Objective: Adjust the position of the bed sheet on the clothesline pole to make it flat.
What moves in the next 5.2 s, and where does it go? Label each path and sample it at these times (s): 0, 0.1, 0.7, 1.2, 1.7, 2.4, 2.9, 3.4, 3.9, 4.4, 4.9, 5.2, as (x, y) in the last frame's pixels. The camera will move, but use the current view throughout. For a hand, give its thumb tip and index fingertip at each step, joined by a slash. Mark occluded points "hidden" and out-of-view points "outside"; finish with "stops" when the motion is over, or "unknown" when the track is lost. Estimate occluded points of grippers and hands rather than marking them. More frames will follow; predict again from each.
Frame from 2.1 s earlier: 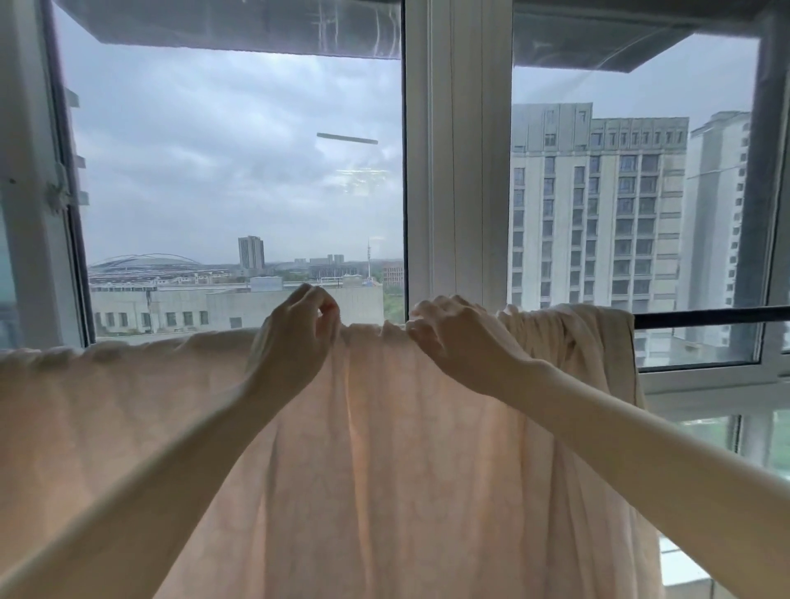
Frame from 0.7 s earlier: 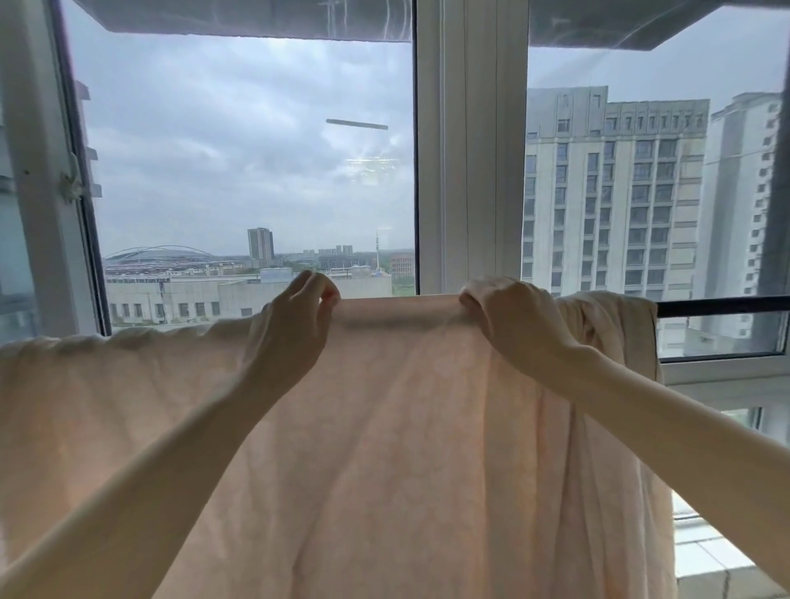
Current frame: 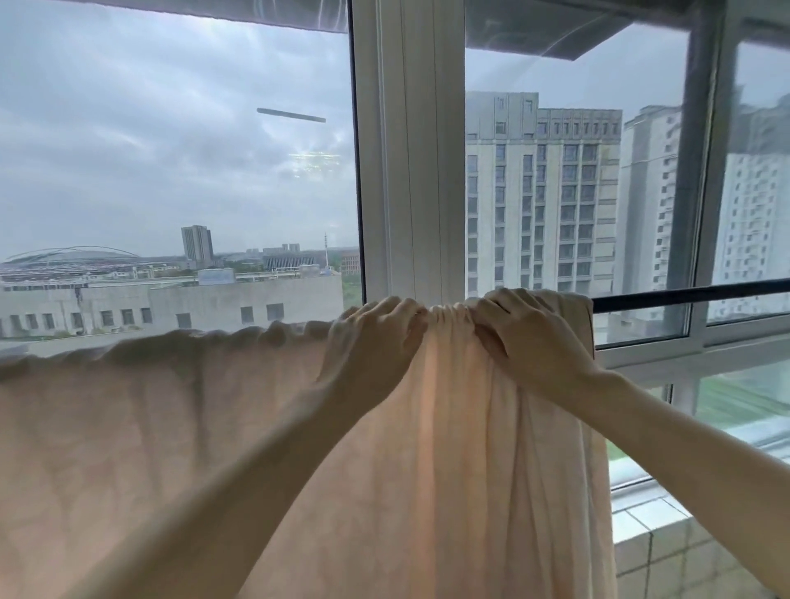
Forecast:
peach leaf-patterned bed sheet: (352, 469) (362, 469) (394, 462) (440, 459) (444, 458) (445, 461) (444, 464) (437, 453) (467, 454) (457, 458) (467, 446) (487, 438)
left hand: (425, 313)/(418, 313) (415, 314)/(406, 323) (392, 298)/(387, 322) (331, 294)/(331, 322) (423, 312)/(420, 314) (455, 301)/(458, 308) (487, 287)/(463, 294) (414, 290)/(407, 307) (516, 297)/(506, 308) (530, 294)/(514, 289) (508, 293)/(503, 301) (516, 292)/(514, 302)
right hand: (477, 326)/(476, 316) (476, 324)/(473, 313) (488, 331)/(484, 313) (555, 310)/(565, 310) (498, 298)/(497, 299) (502, 297)/(502, 305) (509, 288)/(506, 292) (540, 299)/(534, 300) (543, 298)/(539, 299) (543, 286)/(543, 289) (587, 300)/(578, 291) (617, 284)/(608, 289)

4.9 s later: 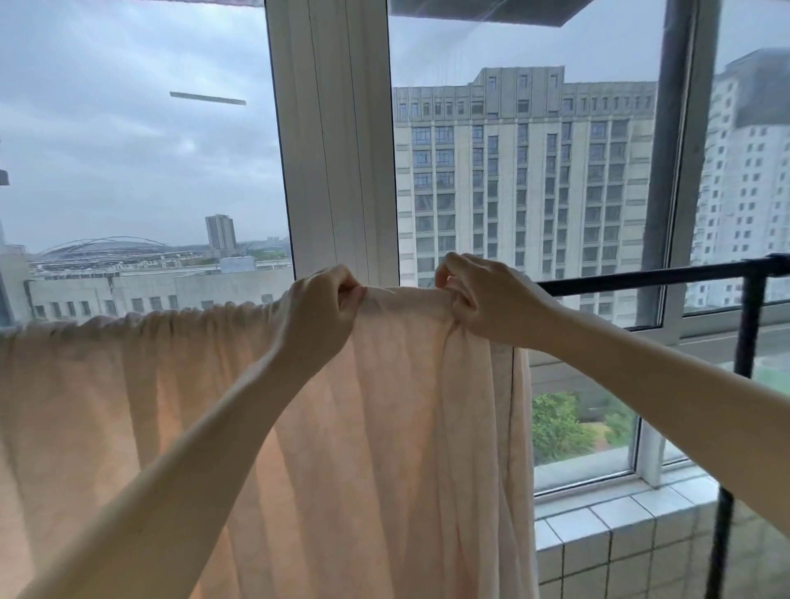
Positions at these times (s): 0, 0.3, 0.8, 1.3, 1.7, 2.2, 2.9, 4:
peach leaf-patterned bed sheet: (290, 451) (315, 442) (397, 452) (436, 454) (447, 451) (452, 453) (447, 456) (533, 422)
left hand: (362, 285)/(358, 294) (368, 284)/(364, 296) (429, 285)/(437, 279) (479, 282)/(479, 289) (510, 283)/(504, 279) (510, 283)/(511, 283) (525, 280)/(518, 283) (591, 260)/(584, 270)
right hand: (449, 293)/(440, 283) (489, 275)/(475, 280) (535, 278)/(527, 280) (571, 267)/(548, 277) (570, 274)/(560, 281) (535, 269)/(531, 277) (547, 274)/(536, 275) (631, 274)/(606, 274)

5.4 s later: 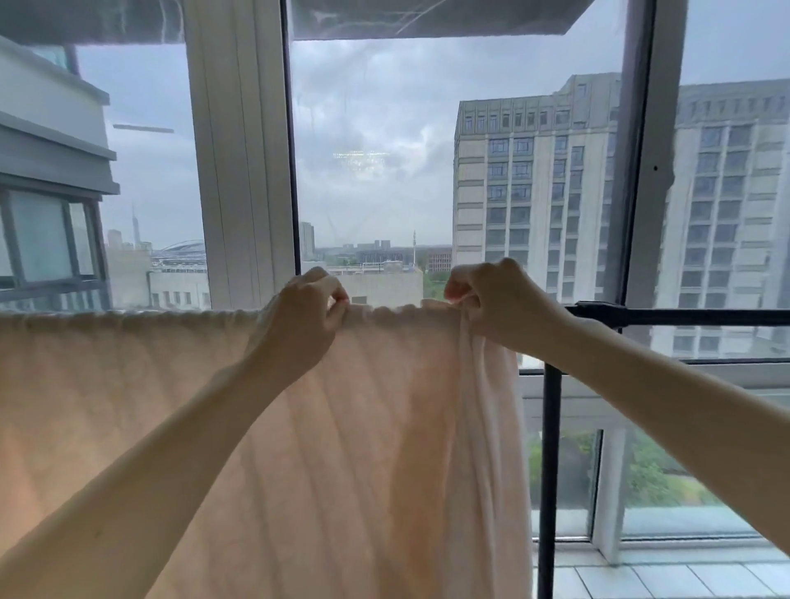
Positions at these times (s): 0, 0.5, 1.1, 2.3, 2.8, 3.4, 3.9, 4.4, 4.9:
peach leaf-patterned bed sheet: (278, 457) (299, 474) (319, 457) (403, 438) (494, 427) (555, 475) (500, 454) (479, 475) (494, 493)
left hand: (347, 298)/(346, 305) (396, 301)/(395, 313) (353, 294)/(348, 306) (487, 259)/(488, 267) (558, 287)/(568, 298) (612, 297)/(612, 304) (464, 294)/(463, 307) (539, 307)/(545, 310) (559, 307)/(558, 295)
right hand: (473, 293)/(447, 296) (475, 301)/(468, 310) (537, 261)/(527, 271) (607, 227)/(599, 241) (681, 223)/(667, 238) (727, 266)/(723, 279) (696, 255)/(678, 253) (660, 281)/(611, 268) (637, 288)/(654, 299)

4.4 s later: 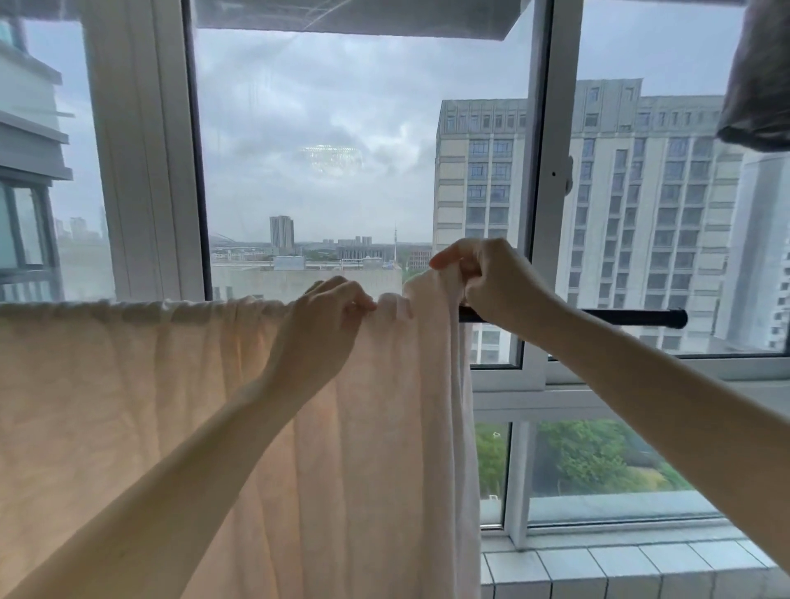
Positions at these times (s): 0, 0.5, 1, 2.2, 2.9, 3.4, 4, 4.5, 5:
peach leaf-patterned bed sheet: (278, 463) (283, 480) (260, 424) (395, 464) (451, 453) (456, 417) (480, 461) (439, 492) (419, 516)
left hand: (364, 303)/(371, 306) (372, 303)/(378, 291) (458, 298)/(454, 309) (531, 385)/(528, 392) (568, 355)/(560, 356) (599, 299)/(574, 308) (604, 414)/(595, 415) (591, 540)/(577, 577) outside
right hand: (473, 281)/(431, 267) (453, 287)/(465, 297) (490, 271)/(476, 283) (587, 328)/(573, 326) (575, 332)/(581, 354) (590, 295)/(602, 316) (588, 399)/(601, 397) (582, 535)/(579, 537) (581, 580)/(586, 587)

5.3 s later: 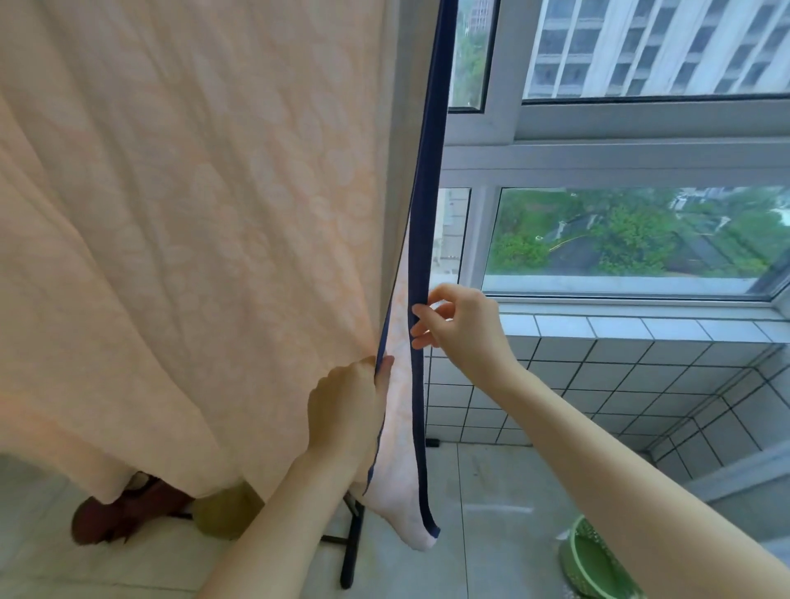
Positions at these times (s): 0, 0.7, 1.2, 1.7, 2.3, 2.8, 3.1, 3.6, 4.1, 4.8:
peach leaf-patterned bed sheet: (210, 241) (234, 260) (259, 269) (252, 256) (231, 246) (241, 244) (248, 247) (249, 249) (232, 250) (243, 254)
left hand: (389, 355)/(380, 388) (384, 436)/(378, 447) (434, 468)/(427, 482) (307, 360)/(263, 354) (211, 322)/(129, 334) (243, 347)/(241, 372) (259, 358)/(257, 382) (273, 383)/(271, 395) (425, 381)/(384, 352) (386, 385)/(378, 388)
right hand: (419, 307)/(418, 311) (396, 330)/(398, 345) (442, 348)/(449, 362) (449, 347)/(455, 366) (432, 348)/(451, 365) (440, 345)/(454, 363) (458, 342)/(470, 356) (448, 358)/(462, 371) (441, 311)/(454, 314) (431, 351)/(428, 357)

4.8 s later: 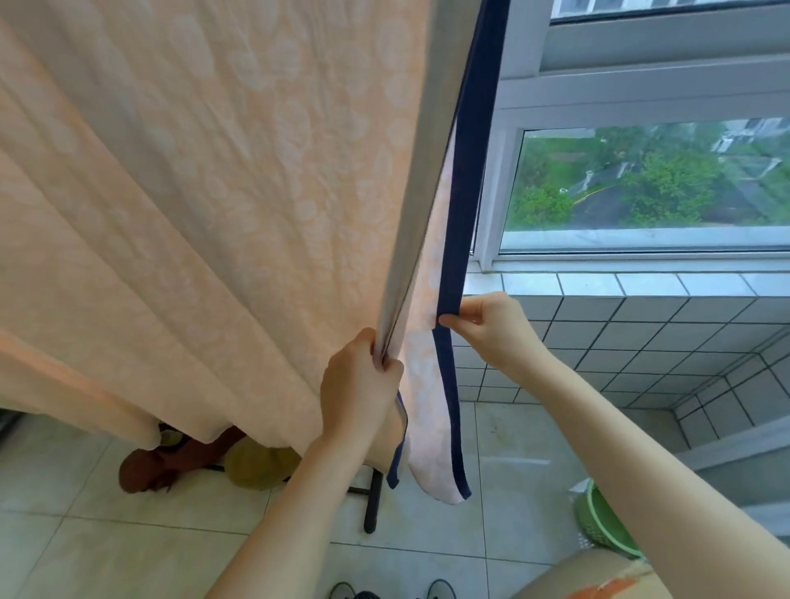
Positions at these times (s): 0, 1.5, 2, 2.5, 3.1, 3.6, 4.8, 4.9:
peach leaf-patterned bed sheet: (235, 216) (252, 198) (236, 206) (190, 157) outside outside outside outside
left hand: (396, 353)/(388, 355) (428, 297)/(413, 278) (423, 324)/(415, 323) (429, 266)/(433, 256) outside outside outside outside
right hand: (444, 316)/(440, 323) (437, 311)/(438, 335) (457, 331)/(451, 354) (463, 247)/(455, 246) outside outside outside outside

